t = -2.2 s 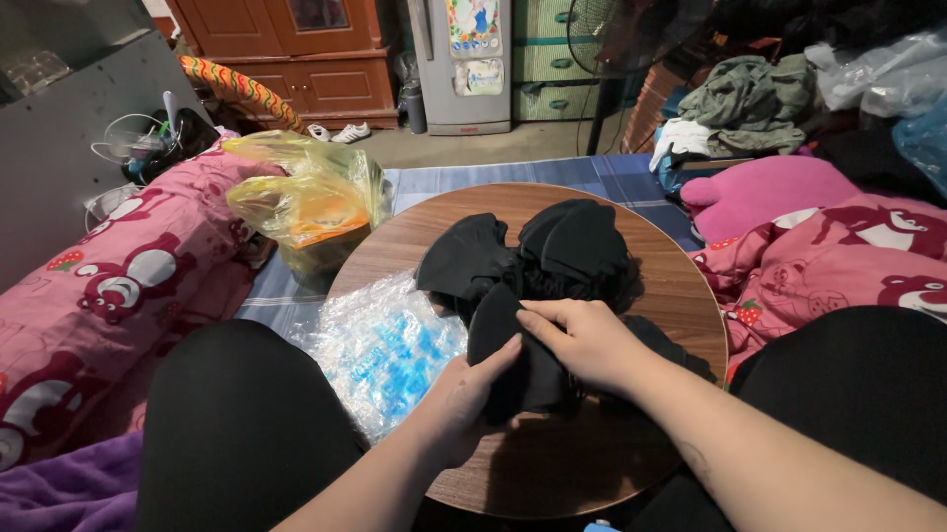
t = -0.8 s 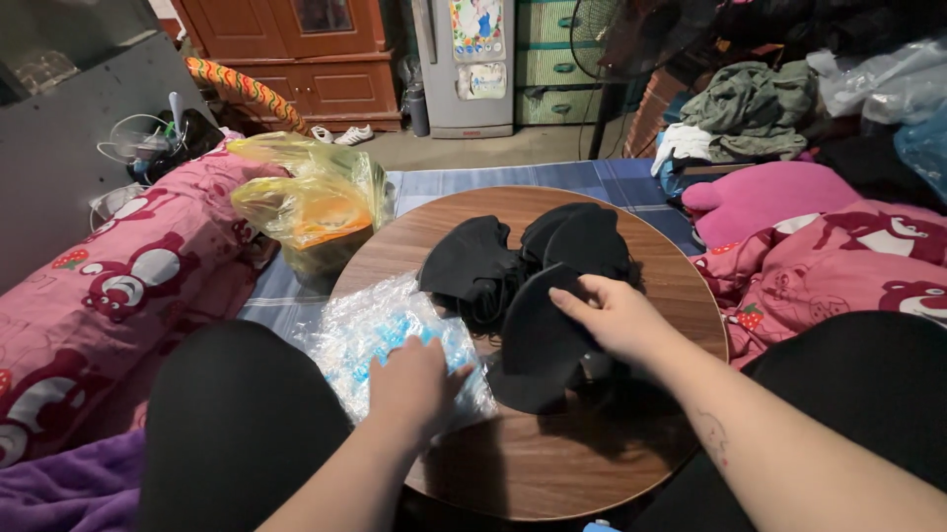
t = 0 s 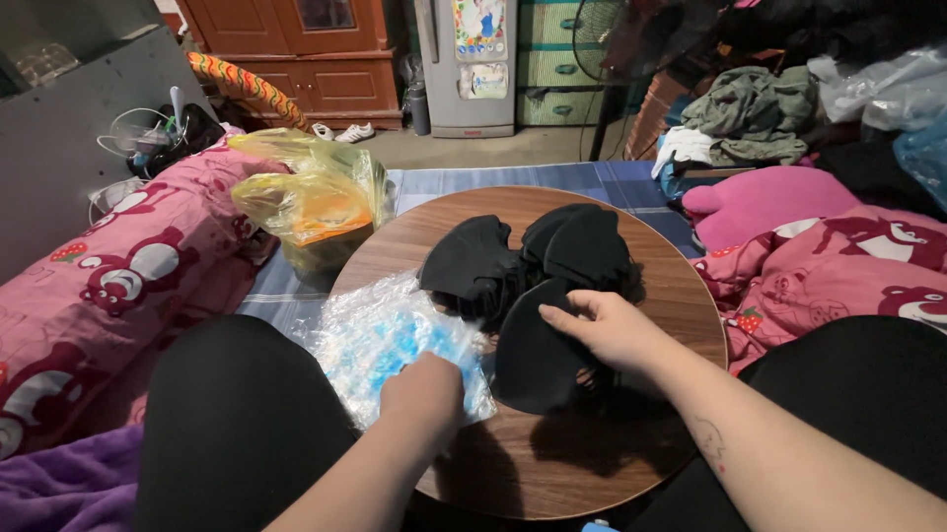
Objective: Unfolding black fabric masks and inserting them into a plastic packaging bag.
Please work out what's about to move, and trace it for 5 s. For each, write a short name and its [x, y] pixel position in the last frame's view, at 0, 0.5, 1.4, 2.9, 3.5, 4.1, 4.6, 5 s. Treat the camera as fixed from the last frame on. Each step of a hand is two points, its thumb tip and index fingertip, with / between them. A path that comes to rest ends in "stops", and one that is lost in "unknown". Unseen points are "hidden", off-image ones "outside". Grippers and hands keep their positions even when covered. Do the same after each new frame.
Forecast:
bunch of black fabric masks: [539, 352] [540, 366] [536, 376] [545, 334] [558, 323] [559, 311] [547, 336] [519, 351]
clear plastic packaging bag: hidden hidden [422, 368] [496, 336] [519, 307] [516, 307] [493, 302] [482, 284]
left hand: [433, 402]/[444, 403] [479, 391]/[472, 401] [445, 409]/[431, 396] [477, 412]/[493, 330] [407, 362]/[378, 307] [480, 316]/[525, 356] [415, 288]/[445, 278] [459, 291]/[471, 277]
right hand: [543, 310]/[563, 330] [548, 318]/[528, 325] [540, 329]/[526, 340] [550, 294]/[567, 321] [579, 278]/[582, 294] [573, 269]/[571, 282] [549, 292]/[555, 307] [534, 339]/[517, 329]

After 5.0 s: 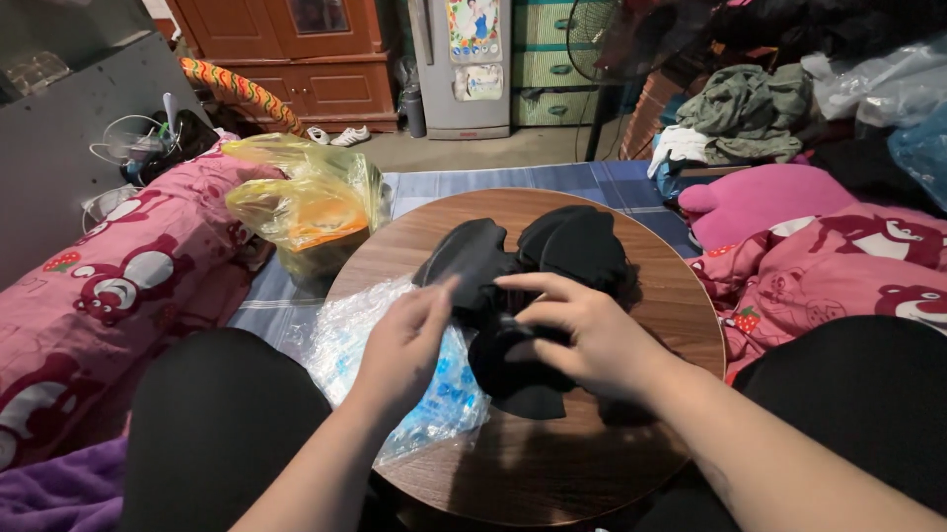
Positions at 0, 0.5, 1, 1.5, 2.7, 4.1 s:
bunch of black fabric masks: [515, 355] [513, 379] [535, 366] [556, 377] [544, 354] [527, 341]
clear plastic packaging bag: [476, 288] [497, 312] [488, 296] [489, 290] [503, 290] [557, 347]
left hand: [453, 296]/[466, 281] [479, 320]/[497, 314] [483, 315]/[504, 283] [490, 325]/[514, 293] [515, 338]/[531, 307] [452, 300]/[464, 325]
right hand: [530, 342]/[512, 333] [519, 366]/[512, 358] [518, 323]/[526, 339] [520, 333]/[530, 353] [539, 306]/[535, 309] [527, 322]/[537, 305]

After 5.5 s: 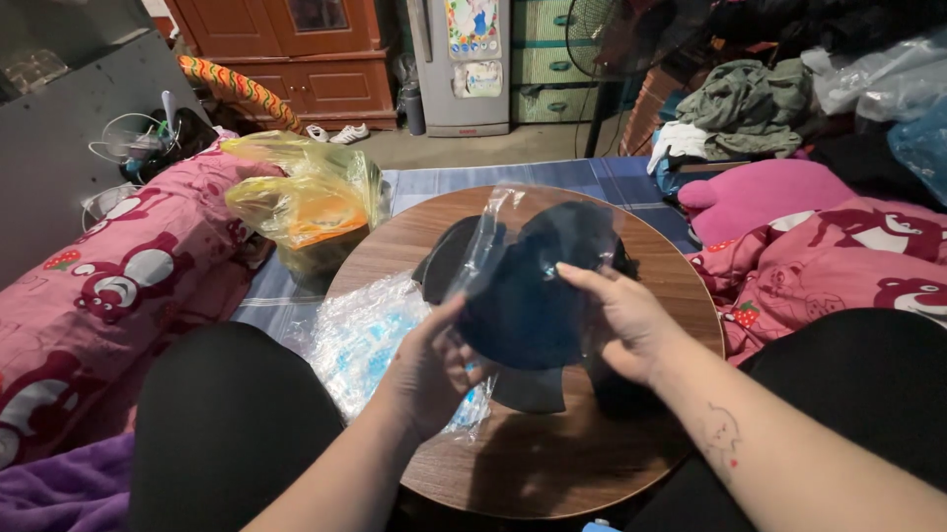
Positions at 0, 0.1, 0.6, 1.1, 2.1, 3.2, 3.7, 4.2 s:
bunch of black fabric masks: [530, 307] [544, 322] [505, 303] [514, 324] hidden hidden hidden hidden
clear plastic packaging bag: [533, 281] [544, 298] [496, 293] [509, 312] hidden hidden hidden hidden
left hand: [462, 294]/[485, 303] [453, 282]/[486, 307] [481, 309]/[488, 310] [465, 293]/[486, 305] [455, 317]/[480, 326] [456, 323]/[479, 335] [458, 323]/[480, 336] [465, 326]/[482, 341]
right hand: [553, 268]/[556, 262] [562, 273]/[566, 261] [546, 281]/[549, 290] [557, 319]/[551, 307] unknown

